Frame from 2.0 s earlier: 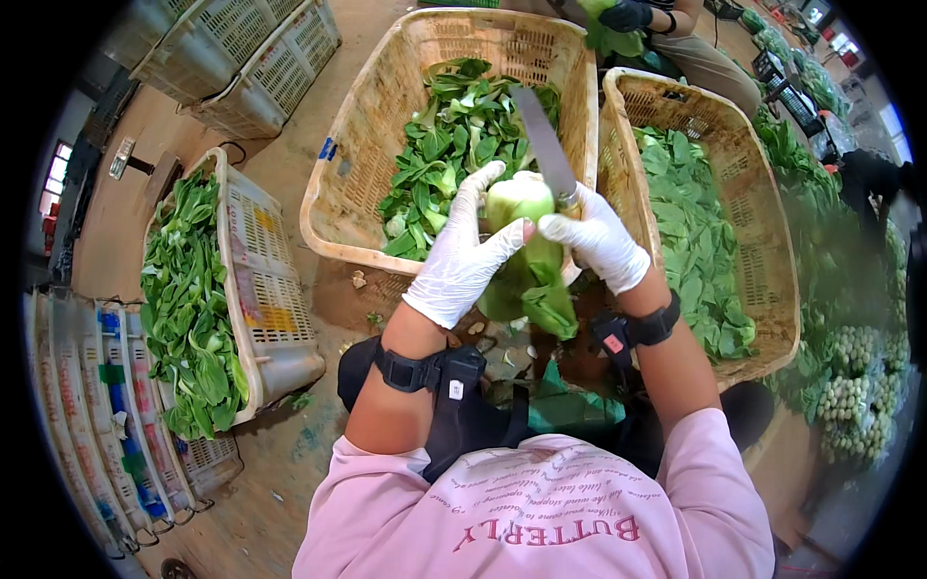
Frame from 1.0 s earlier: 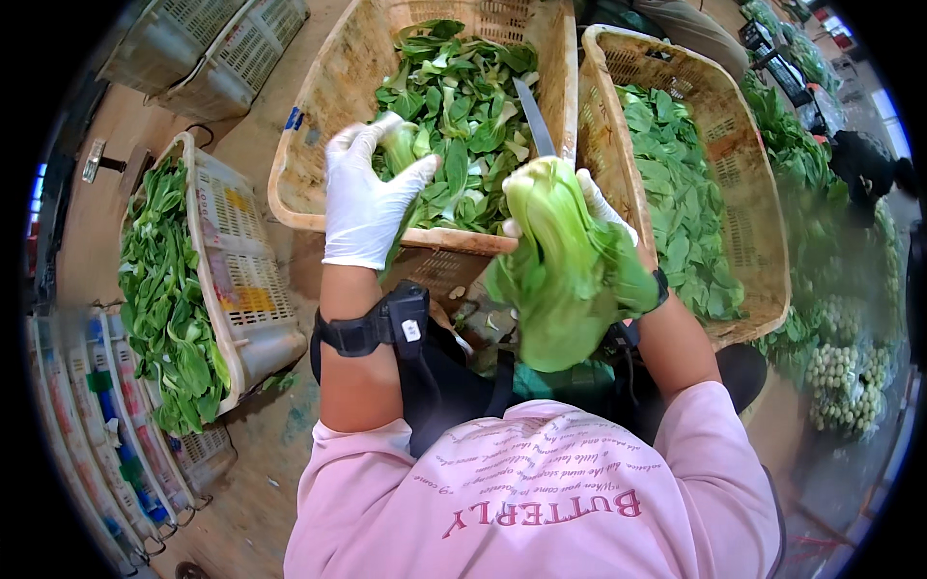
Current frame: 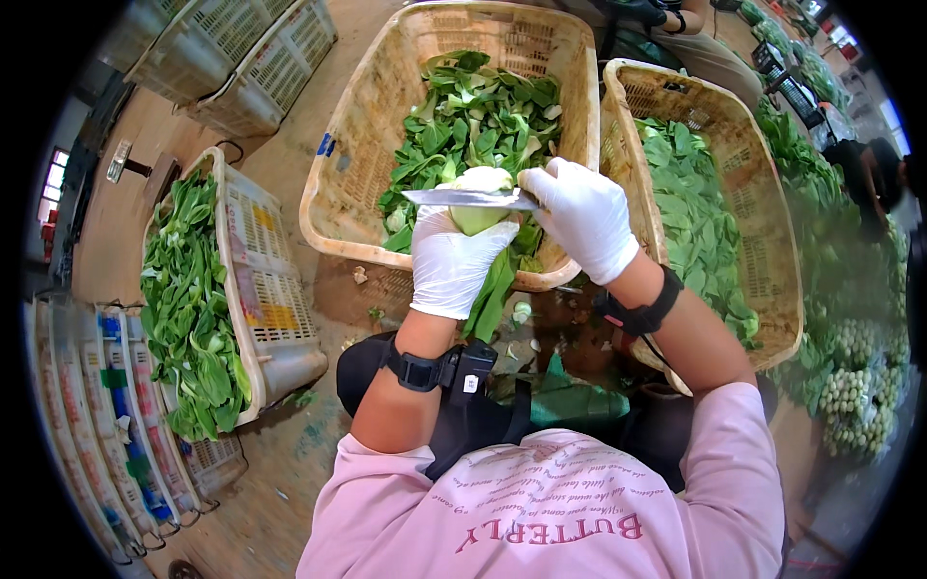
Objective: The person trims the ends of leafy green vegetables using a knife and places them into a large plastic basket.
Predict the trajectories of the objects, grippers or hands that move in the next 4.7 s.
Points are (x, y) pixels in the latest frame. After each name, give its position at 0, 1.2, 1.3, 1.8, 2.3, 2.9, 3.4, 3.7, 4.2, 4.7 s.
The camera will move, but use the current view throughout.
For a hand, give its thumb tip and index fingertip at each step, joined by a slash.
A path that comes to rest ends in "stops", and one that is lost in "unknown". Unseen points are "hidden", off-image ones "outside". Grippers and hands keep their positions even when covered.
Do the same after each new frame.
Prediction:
knife with wooden handle: (478, 198) (509, 104) (573, 63) (478, 144) (481, 145) (507, 81) (487, 126) (536, 126) (482, 220) (565, 156)
bok choy head: (485, 224) (493, 284) (487, 274) (498, 246) (488, 255) (477, 249) (496, 249) (486, 222) (491, 232) (482, 242)
left hand: (515, 220)/(497, 188) (475, 223)/(493, 195) (449, 214)/(493, 183) (463, 197)/(462, 167) (484, 217)/(466, 183) (430, 196)/(462, 166) (499, 217)/(485, 175) (481, 218)/(468, 164) (520, 234)/(492, 192) (500, 234)/(466, 185)
right hand: (532, 190)/(539, 191) (529, 174)/(509, 159) (554, 112)/(535, 106) (500, 197)/(498, 156) (512, 204)/(506, 174) (504, 157)/(494, 128) (510, 183)/(503, 163) (552, 182)/(542, 165) (543, 222)/(549, 212) (577, 184)/(582, 177)

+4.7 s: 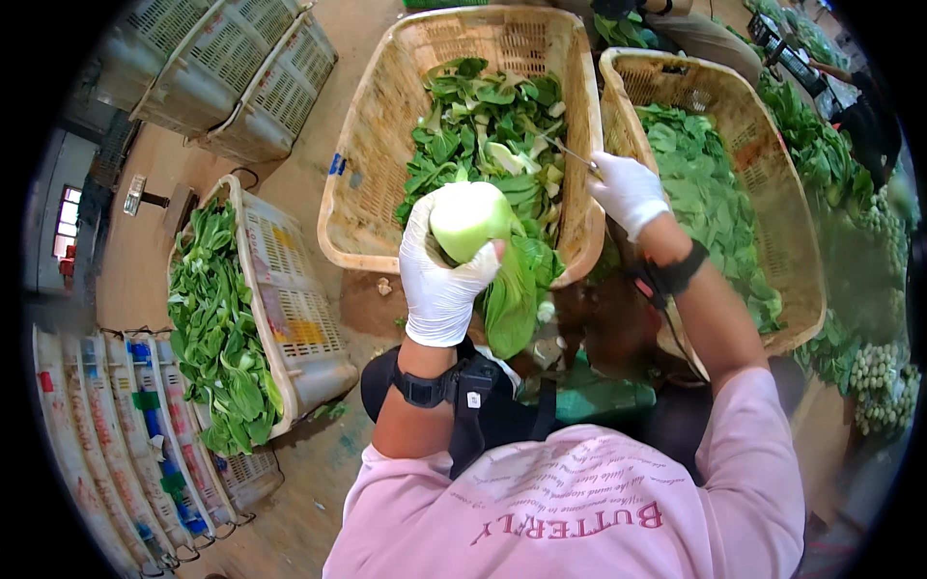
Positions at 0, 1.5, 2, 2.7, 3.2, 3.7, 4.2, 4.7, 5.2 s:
knife with wooden handle: (568, 153) (558, 113) (686, 147) (769, 271) (861, 348) (858, 271) (827, 238) (660, 213) (502, 170)
bok choy head: (490, 246) (515, 228) (551, 243) (722, 302) hidden hidden hidden hidden hidden
bok choy head: hidden hidden hidden hidden hidden hidden (793, 260) (639, 222) (512, 228)
left hand: (506, 237)/(470, 193) (518, 248)/(481, 176) (494, 202)/(520, 151) (735, 254)/(703, 181) (773, 264)/(765, 259) (744, 298)/(746, 283) (794, 286)/(795, 221) (656, 229)/(623, 165) (527, 212)/(476, 182)
right hand: (583, 180)/(588, 173) (559, 173)/(541, 154) (658, 210)/(641, 192) (740, 315)/(746, 311) (861, 329)/(856, 326) (846, 281)/(838, 274) (819, 272)/(811, 255) (694, 236)/(700, 214) (549, 176)/(555, 169)

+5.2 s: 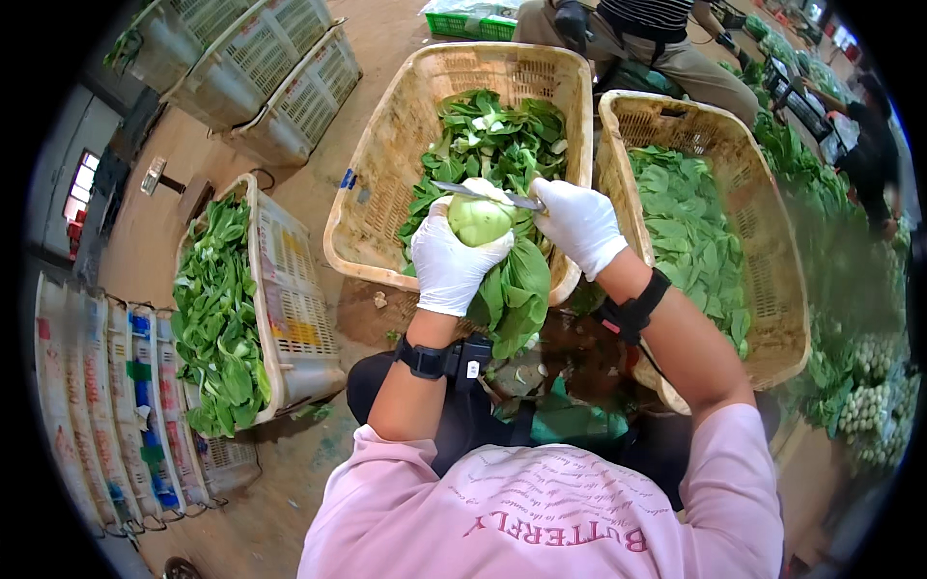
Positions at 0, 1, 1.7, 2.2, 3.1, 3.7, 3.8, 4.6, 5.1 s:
knife with wooden handle: (492, 195) (440, 228) (500, 154) (572, 134) (548, 135) (601, 158) (619, 162) (585, 210) (512, 251)
bok choy head: (495, 249) (471, 273) (446, 219) (468, 216) (463, 229) (430, 243) (431, 246) (439, 246) (455, 240)
left hand: (510, 235)/(467, 204) (483, 265)/(452, 219) (470, 250)/(466, 200) (494, 256)/(481, 210) (494, 242)/(444, 200) (378, 248)/(410, 220) (380, 240)/(414, 209) (461, 258)/(452, 221) (421, 229)/(439, 213)
right hand: (535, 204)/(541, 198) (490, 233)/(483, 205) (487, 227)/(484, 198) (529, 194)/(528, 183) (517, 200)/(525, 191) (577, 208)/(581, 202) (587, 209)/(591, 205) (524, 271)/(537, 230) (496, 259)/(484, 230)

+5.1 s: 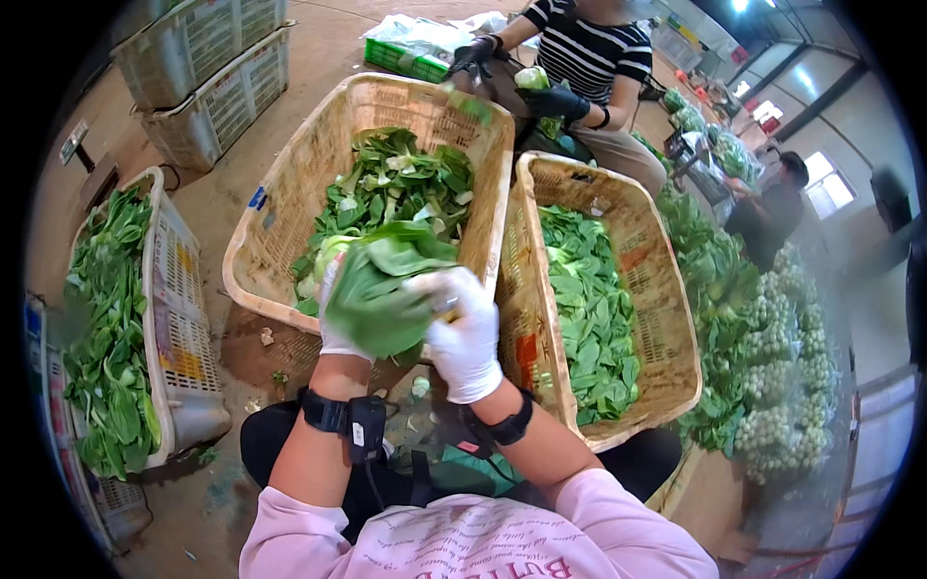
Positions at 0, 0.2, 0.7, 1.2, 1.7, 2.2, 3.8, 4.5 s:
knife with wooden handle: (446, 301) (523, 188) (561, 229) (428, 198) (559, 225) (501, 252) (767, 378) (757, 377)
bok choy head: (380, 282) (411, 264) (355, 242) (350, 255) (335, 248) (343, 212) (730, 358) hidden
left hand: (340, 264)/(359, 250) (349, 247)/(347, 253) (310, 242)/(303, 245) (371, 260)/(311, 232) (348, 254)/(278, 218) (288, 245)/(322, 233) (556, 367)/(555, 341) (546, 286)/(534, 272)
right hand: (427, 308)/(421, 276) (471, 240)/(471, 230) (553, 242)/(539, 236) (400, 252)/(392, 250) (485, 262)/(494, 251) (482, 292)/(490, 278) (752, 367)/(753, 374) (747, 380)/(743, 362)

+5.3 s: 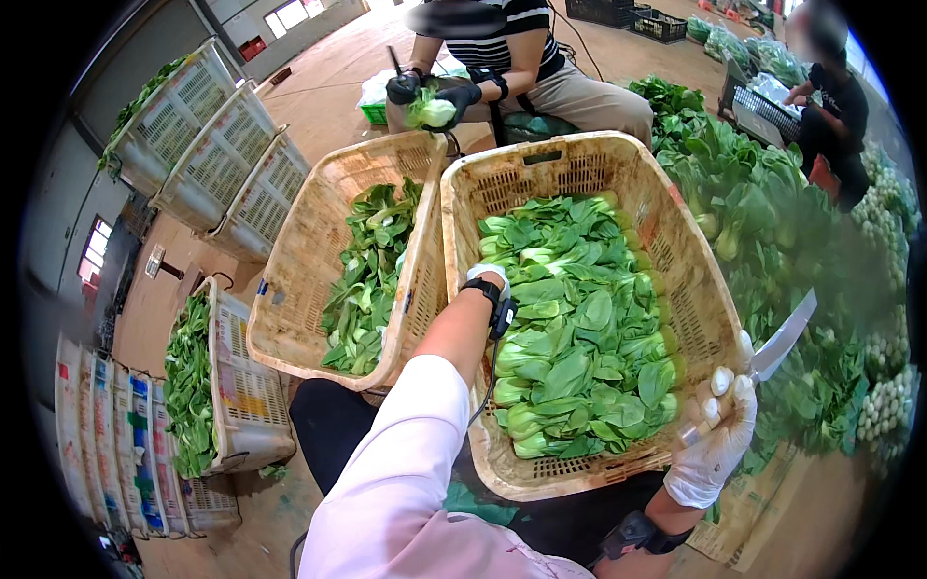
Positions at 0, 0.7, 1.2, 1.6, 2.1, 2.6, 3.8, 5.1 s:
knife with wooden handle: (768, 355) (581, 299) (352, 299) (303, 303) (316, 317) (297, 283) (290, 288) (290, 311)
bok choy head: (521, 269) (375, 234) (316, 324) (295, 323) (291, 334) (289, 328) (305, 363) (317, 368)
left hand: (503, 294)/(498, 279) (372, 271)/(361, 247) (322, 322)/(300, 293) (307, 330)/(283, 301) (301, 339)/(287, 320) (306, 333)/(287, 302) (289, 331)/(312, 313) (319, 349)/(318, 319)
right hand: (745, 377)/(742, 337) (533, 341)/(540, 337) (345, 335)/(349, 313) (303, 315)/(294, 296) (338, 310)/(326, 302) (300, 322)/(310, 303) (296, 338)/(297, 299) (309, 340)/(303, 322)

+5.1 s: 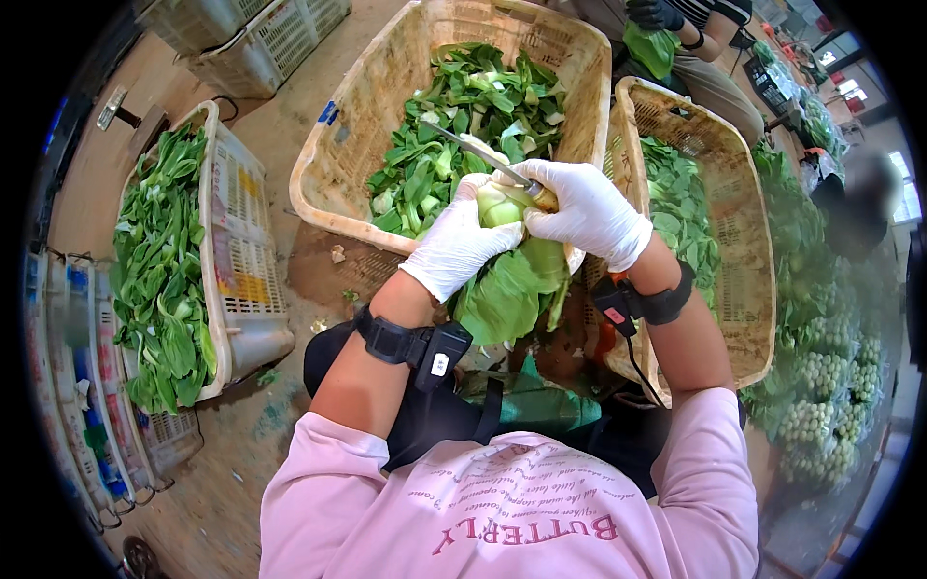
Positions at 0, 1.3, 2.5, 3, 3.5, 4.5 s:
knife with wooden handle: (490, 159) (485, 157) hidden (520, 166) (579, 132) (757, 259)
bok choy head: (510, 253) (495, 237) (477, 200) (489, 235) (462, 199) (591, 222)
left hand: (517, 227)/(502, 183) (510, 216)/(482, 183) (494, 202)/(465, 158) (473, 199)/(491, 167) (395, 144)/(436, 134) (557, 183)/(543, 107)
right hand: (527, 214)/(510, 183) (514, 212)/(510, 174) (550, 177)/(556, 174) (499, 178)/(495, 147) (564, 177)/(559, 175) (720, 261)/(711, 236)

